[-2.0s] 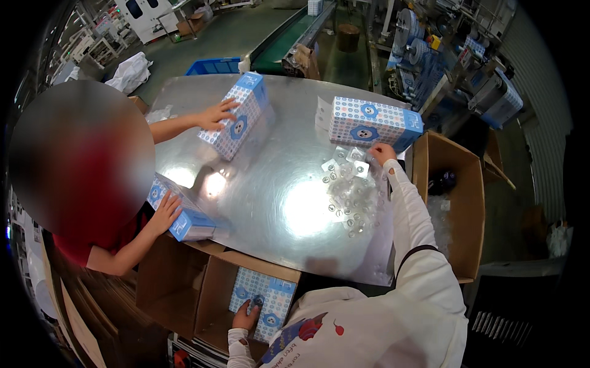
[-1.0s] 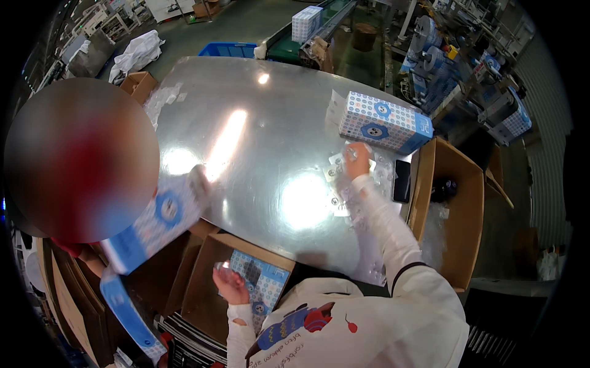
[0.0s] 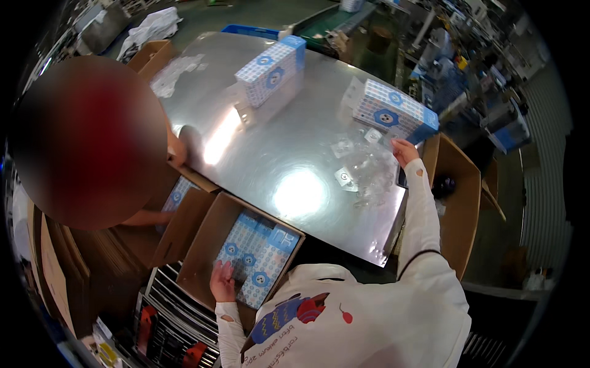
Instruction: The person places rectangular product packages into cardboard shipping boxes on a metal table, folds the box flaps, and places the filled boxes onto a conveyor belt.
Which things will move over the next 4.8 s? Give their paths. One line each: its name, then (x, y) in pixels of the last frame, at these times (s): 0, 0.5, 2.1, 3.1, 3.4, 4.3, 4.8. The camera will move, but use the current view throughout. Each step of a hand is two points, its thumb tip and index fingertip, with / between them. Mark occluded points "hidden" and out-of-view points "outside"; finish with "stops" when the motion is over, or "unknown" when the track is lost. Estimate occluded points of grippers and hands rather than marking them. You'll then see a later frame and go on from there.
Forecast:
blue and white product package: hidden hidden hidden (178, 77) (178, 77) (201, 196) (214, 185)
left hand: (218, 269)/(221, 261) (206, 266)/(214, 265) (273, 268)/(259, 252) (306, 228)/(294, 224) (301, 235)/(291, 227) (296, 253)/(282, 238) (270, 196)/(261, 180)
right hand: (393, 142)/(392, 140) (246, 243)/(237, 235) (402, 120)/(409, 94) (296, 195)/(293, 178) (293, 114)/(293, 98) (302, 171)/(289, 155) (293, 189)/(297, 159)

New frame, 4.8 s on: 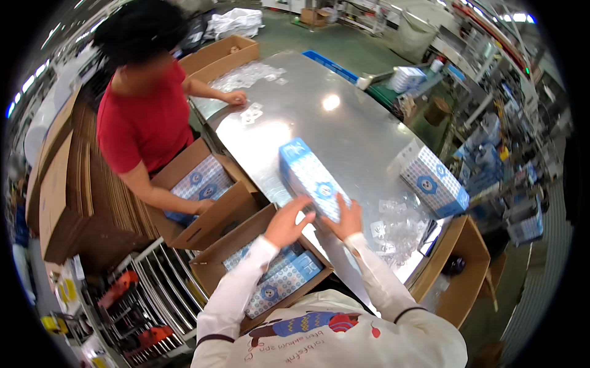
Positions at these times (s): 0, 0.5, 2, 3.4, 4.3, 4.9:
brown cardboard shipping box: (263, 267) (263, 267) (263, 267) (251, 268) (124, 304) (120, 315)
blue and white product package: (313, 182) (346, 136) (209, 309) hidden hidden hidden
blue and white product package: (406, 79) (406, 79) (257, 246) hidden hidden hidden
left hand: (310, 217)/(307, 200) (315, 208)/(305, 182) (274, 275)/(269, 253) (246, 283)/(216, 277) (132, 296)/(120, 299) (152, 332)/(145, 328)
right hand: (327, 219)/(340, 193) (368, 137)/(368, 125) (311, 245)/(289, 223) (289, 243)/(276, 231) (185, 301)/(172, 287) (299, 273)/(299, 270)

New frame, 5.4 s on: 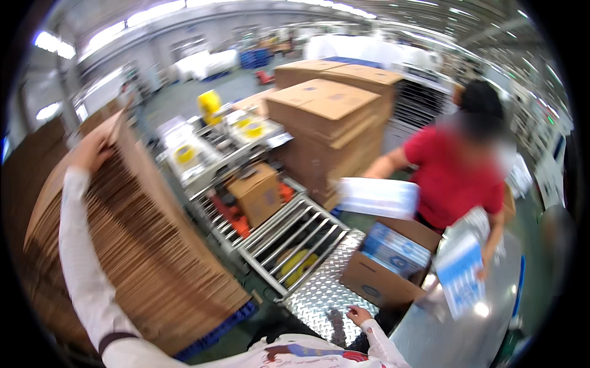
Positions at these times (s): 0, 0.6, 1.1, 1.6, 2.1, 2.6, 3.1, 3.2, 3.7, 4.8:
brown cardboard shipping box: (138, 175) (224, 164) (333, 293) (343, 278) (346, 309) (330, 307) (326, 306) (341, 321) (319, 319) (339, 329)
blue and white product package: hidden (482, 321) (482, 321) (482, 321) (482, 321) (482, 321) (482, 321) (482, 321) (482, 321) (477, 303)
blue and white product package: hidden hidden hidden (498, 332) (498, 332) (498, 332) (498, 332) (498, 332) (498, 332) (454, 350)
left hand: (101, 153)/(101, 140) (343, 259)/(337, 247) (297, 255)/(302, 252) (313, 237)/(307, 229) (342, 340)/(343, 323) (333, 292)/(347, 276) (274, 255)/(279, 261) (305, 265)/(309, 274) (352, 279)/(353, 269) (454, 312)/(486, 292)
right hand: (344, 316)/(347, 309) (303, 291)/(323, 267) (384, 304)/(387, 295) (365, 327)/(377, 331) (404, 307)/(403, 304) (368, 319)/(380, 305) (333, 307)/(342, 293) (320, 300)/(332, 287) (439, 320)/(444, 315) (425, 362)/(431, 343)

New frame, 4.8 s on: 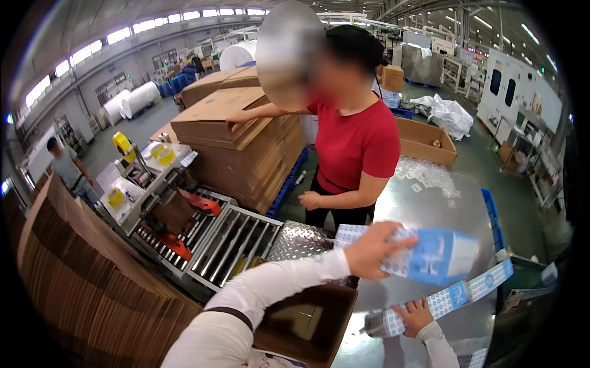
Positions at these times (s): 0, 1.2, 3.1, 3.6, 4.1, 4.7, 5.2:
blue and white product package: (410, 253) (291, 317) (286, 338) stops
blue and white product package: (489, 280) (489, 280) (373, 320) (301, 300) stops
left hand: (388, 271)/(414, 236) (292, 344)/(299, 339) (298, 341)/(324, 325) (294, 331)/(294, 317) (290, 324)/(291, 309) (301, 335)/(310, 325) (278, 328)/(289, 315)
right hand: (406, 329)/(400, 307) (280, 315)/(278, 303) (382, 346)/(384, 329) (312, 322)/(313, 309) (295, 314)/(299, 306) outside outside

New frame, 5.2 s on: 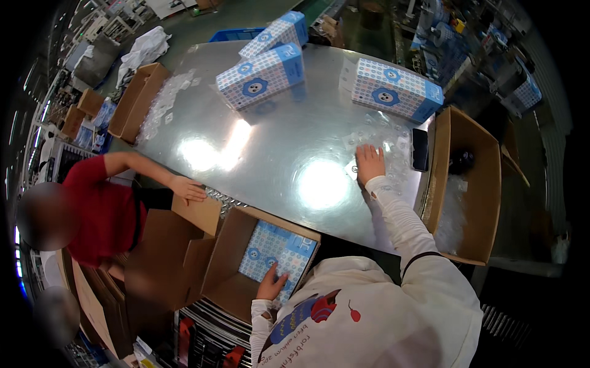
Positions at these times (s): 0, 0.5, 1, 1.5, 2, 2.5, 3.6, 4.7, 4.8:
small clear plastic packets: hidden (412, 140) (281, 246) (248, 261) (249, 268) (250, 267) hidden hidden hidden
left hand: (287, 275)/(276, 262) (286, 279)/(277, 266) (259, 245)/(267, 232) (235, 260)/(242, 259) (241, 271)/(242, 270) (242, 262)/(247, 266) (268, 170)/(248, 150) (258, 173)/(242, 152) (258, 165)/(242, 144)
right hand: (362, 163)/(360, 147) (414, 142)/(415, 133) (293, 240)/(280, 230) (261, 239)/(260, 234) (326, 158)/(331, 133) (322, 163)/(321, 155) (377, 140)/(390, 127) (419, 145)/(427, 135) (417, 143)/(424, 132)

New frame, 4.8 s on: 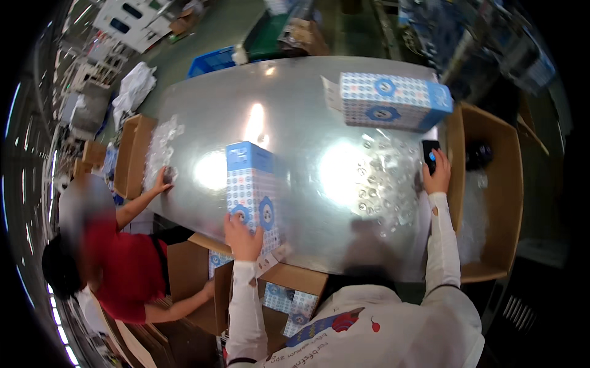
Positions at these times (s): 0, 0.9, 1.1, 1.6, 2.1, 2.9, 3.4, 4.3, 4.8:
brown cardboard shipping box: (281, 304) (281, 304) (281, 304) (281, 304) (281, 304) (279, 313) (279, 302) outside outside
blue and white product package: (253, 198) (198, 269) (183, 356) (221, 343) (285, 326) (277, 315) hidden hidden hidden
blue and white product package: hidden (240, 92) (236, 114) (245, 180) (243, 341) (256, 307) hidden hidden hidden
left hand: (259, 227)/(238, 210) (219, 292)/(173, 276) (215, 364)/(187, 356) (265, 356)/(248, 344) (291, 304)/(278, 296) (317, 348)/(289, 337) (284, 318)/(261, 329) outside (254, 363)/(251, 364)
right hand: (426, 165)/(433, 151) (243, 108)/(222, 97) (242, 136)/(216, 128) (281, 116)/(263, 117) (270, 319)/(246, 331) (313, 295)/(283, 298) (290, 274)/(276, 273) (254, 365)/(245, 363) (335, 289)/(333, 280)

